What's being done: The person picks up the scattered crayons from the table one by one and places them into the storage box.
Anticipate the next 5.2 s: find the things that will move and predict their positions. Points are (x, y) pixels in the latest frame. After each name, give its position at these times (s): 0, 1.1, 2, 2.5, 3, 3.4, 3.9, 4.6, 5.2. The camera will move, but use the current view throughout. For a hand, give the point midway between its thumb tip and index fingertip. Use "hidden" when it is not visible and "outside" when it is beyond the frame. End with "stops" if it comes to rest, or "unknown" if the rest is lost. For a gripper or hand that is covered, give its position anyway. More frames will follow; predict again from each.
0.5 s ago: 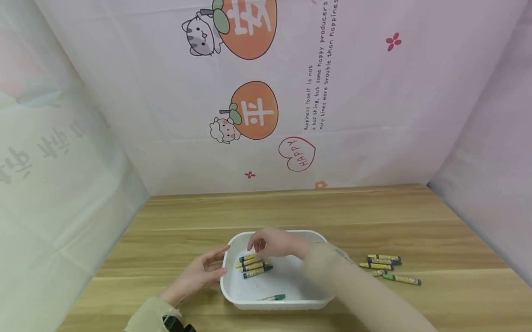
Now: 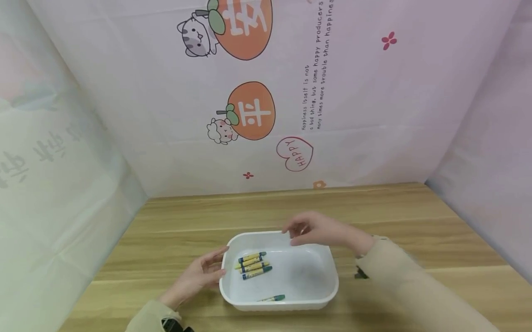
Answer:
yellow crayon: (382, 256) (382, 256) (381, 254) (381, 247) (365, 236) (333, 230) (270, 238) (256, 271) (261, 282)
right hand: (291, 240) (384, 245) (386, 253) (387, 247) (370, 236) (338, 229) (275, 239) (258, 271) (259, 273)

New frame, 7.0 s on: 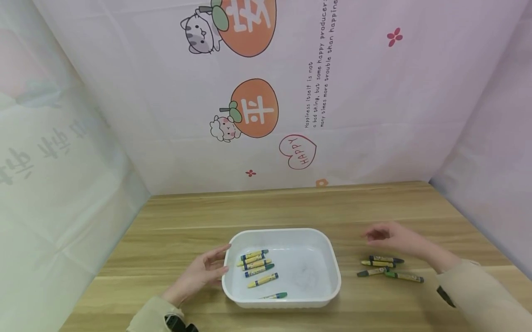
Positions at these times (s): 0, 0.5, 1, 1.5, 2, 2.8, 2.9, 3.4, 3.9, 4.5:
dark blue crayon: (386, 259) (386, 259) (388, 260) (387, 256) (376, 241) (307, 220) (295, 222) (260, 244) (261, 262) (264, 276)
right hand: (369, 241) (384, 250) (384, 256) (384, 254) (372, 240) (305, 222) (294, 223) (258, 245) (257, 264) (259, 271)

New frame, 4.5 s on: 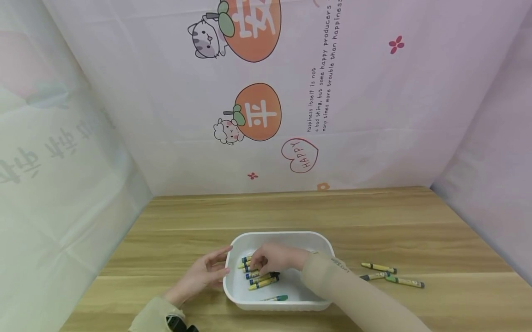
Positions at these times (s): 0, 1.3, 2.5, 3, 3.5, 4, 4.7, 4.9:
yellow crayon: (379, 267) (379, 267) (378, 267) (378, 265) (377, 257) (345, 235) (274, 238) (276, 246)
right hand: (260, 273) (323, 234) (378, 263) (377, 265) (376, 255) (344, 233) (274, 238) (275, 247)

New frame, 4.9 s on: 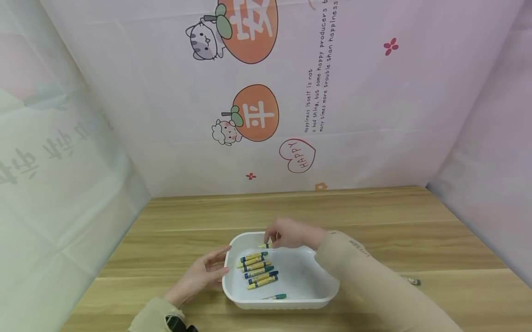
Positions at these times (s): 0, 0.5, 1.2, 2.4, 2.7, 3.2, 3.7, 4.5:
yellow crayon: (274, 245) (281, 257) (283, 263) stops
gray-blue crayon: (371, 274) (371, 274) (371, 274) (371, 274) (371, 274) (370, 274) (370, 274) (325, 237)
right hand: (273, 246) (282, 257) (282, 257) (347, 239) (362, 251) (369, 271) (368, 275) (326, 239)

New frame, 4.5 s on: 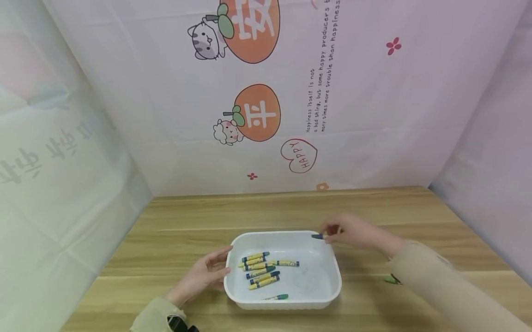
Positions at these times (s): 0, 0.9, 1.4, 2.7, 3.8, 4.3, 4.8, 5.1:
gray-blue crayon: (327, 237) (287, 255) (286, 259) (286, 251) stops
light green crayon: (395, 280) (395, 280) (395, 280) (395, 280) (404, 281) (396, 274) (331, 236) (283, 240)
right hand: (327, 239) (289, 257) (288, 258) (331, 243) (403, 281) (397, 275) (333, 238) (286, 243)

